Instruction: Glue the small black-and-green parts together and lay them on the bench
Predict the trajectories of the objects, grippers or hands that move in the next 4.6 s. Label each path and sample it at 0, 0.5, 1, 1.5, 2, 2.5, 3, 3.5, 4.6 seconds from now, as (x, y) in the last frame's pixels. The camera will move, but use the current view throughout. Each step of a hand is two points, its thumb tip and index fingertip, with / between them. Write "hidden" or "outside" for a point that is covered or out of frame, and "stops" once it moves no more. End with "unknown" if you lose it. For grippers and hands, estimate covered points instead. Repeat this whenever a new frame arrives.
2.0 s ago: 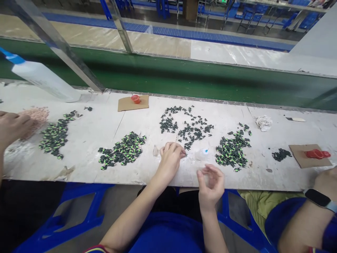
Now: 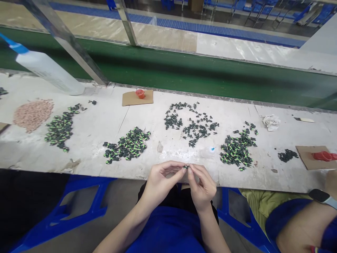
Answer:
small glue bottle with blue tip: (208, 153) (208, 153) (208, 153) (208, 153) (210, 159) (204, 162) (199, 158) stops
small black-and-green part: (186, 167) (190, 173) (206, 169) hidden hidden hidden hidden hidden hidden
small black-and-green part: hidden hidden hidden hidden (172, 149) (179, 161) stops
left hand: (187, 170)/(186, 167) (192, 177)/(192, 175) (196, 174)/(195, 160) (149, 133)/(151, 134) (168, 150)/(172, 149) (176, 162)/(177, 157) stops
right hand: (190, 171)/(185, 167) (191, 175)/(191, 169) (210, 171)/(208, 166) (207, 157)/(217, 146) (201, 162)/(211, 160) (200, 160)/(202, 159) (194, 155)/(196, 159) stops

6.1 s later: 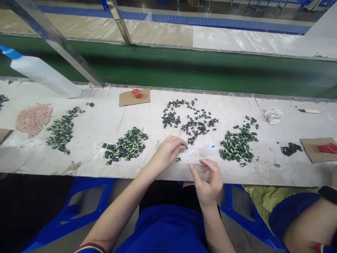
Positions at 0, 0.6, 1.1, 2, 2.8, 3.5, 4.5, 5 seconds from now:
small glue bottle with blue tip: (207, 150) (207, 150) (207, 150) (207, 150) (208, 155) (203, 155) (198, 156) (198, 156)
small black-and-green part: (178, 160) (179, 160) (182, 164) (194, 166) hidden hidden hidden hidden
small black piece: (187, 148) (183, 160) hidden hidden hidden hidden hidden hidden
left hand: (183, 145)/(187, 149) (177, 160)/(180, 160) (179, 163)/(183, 165) (192, 168)/(193, 157) (151, 140)/(157, 141) (176, 158)/(178, 152) stops
right hand: (193, 164)/(203, 159) (186, 161)/(185, 161) (184, 164)/(184, 166) (198, 168)/(196, 164) (200, 155)/(208, 152) (201, 155)/(200, 156) (196, 154)/(195, 157) (196, 154)/(194, 157)

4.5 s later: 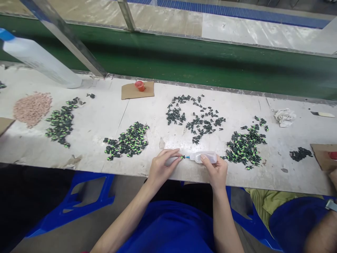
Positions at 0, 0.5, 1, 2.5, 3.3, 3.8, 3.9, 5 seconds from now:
small glue bottle with blue tip: (204, 157) (204, 158) (204, 158) (213, 151) stops
small black-and-green part: (183, 157) (183, 157) (183, 156) (182, 158) (182, 157) (185, 162) (186, 164) (192, 169)
small black piece: hidden hidden hidden (195, 143) (190, 160) hidden hidden hidden
left hand: (180, 157)/(181, 149) (180, 158)/(181, 150) (180, 158)/(182, 150) (193, 141)/(195, 144) (182, 159)/(184, 155) (185, 163)/(185, 162) (186, 166)/(186, 164) (187, 171)/(189, 160)
right hand: (202, 156)/(200, 158) (202, 156)/(200, 158) (203, 156)/(201, 159) (211, 162)/(224, 159) (193, 161)/(189, 159) (190, 164)/(186, 160) (191, 165)/(187, 162) (195, 172)/(194, 165)

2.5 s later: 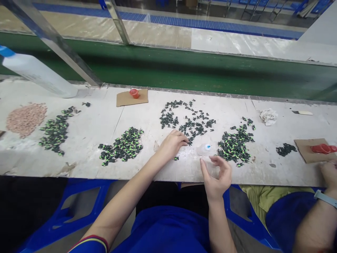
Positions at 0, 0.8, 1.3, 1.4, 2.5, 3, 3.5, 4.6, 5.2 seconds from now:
small glue bottle with blue tip: (204, 150) (204, 150) (204, 150) (204, 150) (204, 150) (204, 150) (204, 150) (209, 158) (199, 158)
small black-and-green part: (176, 159) (176, 158) (179, 162) (179, 163) (184, 167) (187, 168) (200, 163) hidden hidden
small black piece: (188, 143) (183, 159) hidden hidden hidden hidden hidden hidden hidden
left hand: (186, 142)/(188, 145) (176, 159)/(177, 155) (178, 163)/(178, 161) (179, 164)/(179, 163) (179, 169)/(181, 158) (184, 170)/(185, 161) (180, 163)/(179, 157) (169, 157)/(175, 156) (171, 157)/(173, 154)
right hand: (202, 160)/(213, 156) (186, 160)/(182, 158) (183, 162)/(179, 160) (183, 164)/(180, 161) (187, 169)/(184, 161) (189, 171)/(187, 165) (204, 166)/(202, 163) (202, 159)/(204, 150) (195, 157)/(196, 156)

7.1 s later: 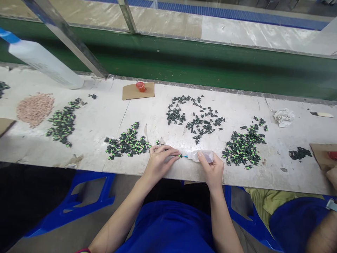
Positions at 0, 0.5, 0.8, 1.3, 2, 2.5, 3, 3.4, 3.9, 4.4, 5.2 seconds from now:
small glue bottle with blue tip: (202, 156) (213, 149) (208, 153) (207, 153) (207, 153) (207, 153) (207, 153) (207, 153) (207, 153) (207, 153) (212, 158)
small black-and-green part: (181, 155) (180, 157) (180, 157) (181, 157) (182, 158) (185, 165) (190, 172) (192, 175) (192, 172) (198, 173) hidden
small black piece: hidden hidden (188, 125) (192, 155) (186, 157) hidden hidden hidden hidden hidden hidden
left hand: (177, 156)/(179, 154) (178, 152)/(182, 151) (186, 128)/(186, 127) (186, 148)/(190, 152) (178, 157)/(182, 156) (182, 166)/(185, 165) (188, 174)/(190, 173) (190, 176)/(194, 176) (184, 169)/(194, 161) (186, 170)/(191, 160) (175, 150)/(180, 151)
right hand: (199, 153)/(199, 159) (208, 153)/(218, 153) (201, 155)/(218, 150) (192, 165)/(193, 158) (187, 160)/(185, 158) (189, 167)/(187, 165) (193, 175)/(195, 169) (193, 176)/(196, 173) (192, 174)/(198, 164) (202, 173)/(203, 171) (203, 159)/(210, 156)

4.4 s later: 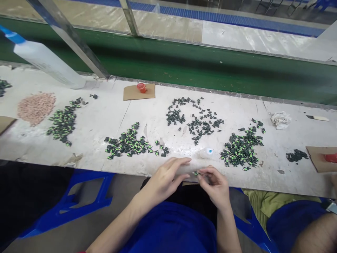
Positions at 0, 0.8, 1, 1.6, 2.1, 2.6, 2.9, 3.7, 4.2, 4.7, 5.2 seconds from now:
small glue bottle with blue tip: (205, 153) (210, 159) (220, 162) (200, 163) (197, 162) (198, 163) (197, 163) (197, 163) (200, 163) (215, 150) (213, 152)
left hand: (184, 170)/(190, 160) (174, 150)/(179, 151) (179, 156)/(184, 158) (174, 161)/(175, 158) (174, 161)/(175, 159) (174, 161)/(175, 160) (174, 161)/(175, 160) (174, 162)/(175, 160) (174, 161)/(175, 160) (183, 151)/(184, 149) (194, 147)/(198, 148)
right hand: (200, 173)/(201, 171) (201, 160)/(209, 156) (214, 163)/(216, 158) (195, 159)/(197, 166) (192, 159)/(193, 164) (192, 159)/(193, 166) (192, 159)/(193, 164) (192, 159)/(193, 165) (196, 159)/(198, 166) (208, 153)/(221, 152) (205, 168)/(212, 162)

